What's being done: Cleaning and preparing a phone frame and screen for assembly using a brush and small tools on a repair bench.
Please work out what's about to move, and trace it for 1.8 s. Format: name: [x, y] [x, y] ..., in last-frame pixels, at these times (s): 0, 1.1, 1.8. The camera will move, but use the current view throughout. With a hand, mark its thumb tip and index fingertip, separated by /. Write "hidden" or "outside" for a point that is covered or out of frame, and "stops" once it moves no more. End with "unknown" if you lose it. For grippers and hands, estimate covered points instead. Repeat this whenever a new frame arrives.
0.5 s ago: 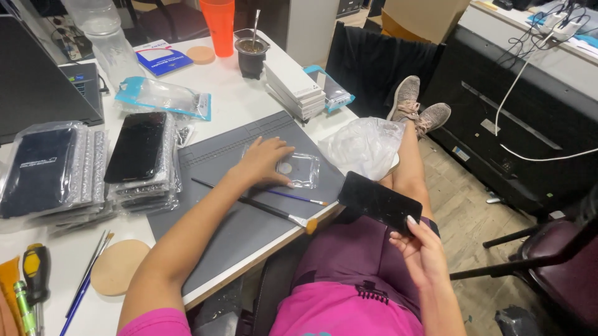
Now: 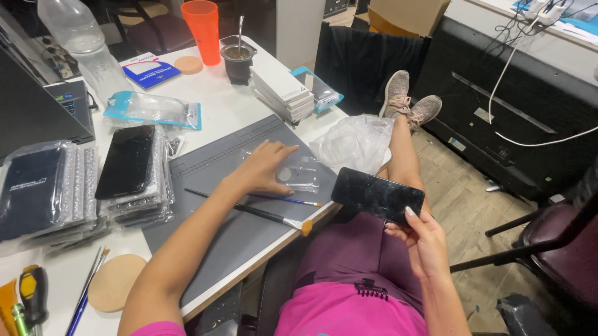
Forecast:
black phone screen: [377, 197] [390, 194] [381, 183]
clear plastic tray: [288, 174] [309, 182] hidden
left hand: [291, 194]/[297, 147] [313, 204]/[320, 151] [319, 215]/[321, 161]
right hand: [407, 210]/[400, 205] [422, 214]/[416, 206] [412, 195]/[408, 203]

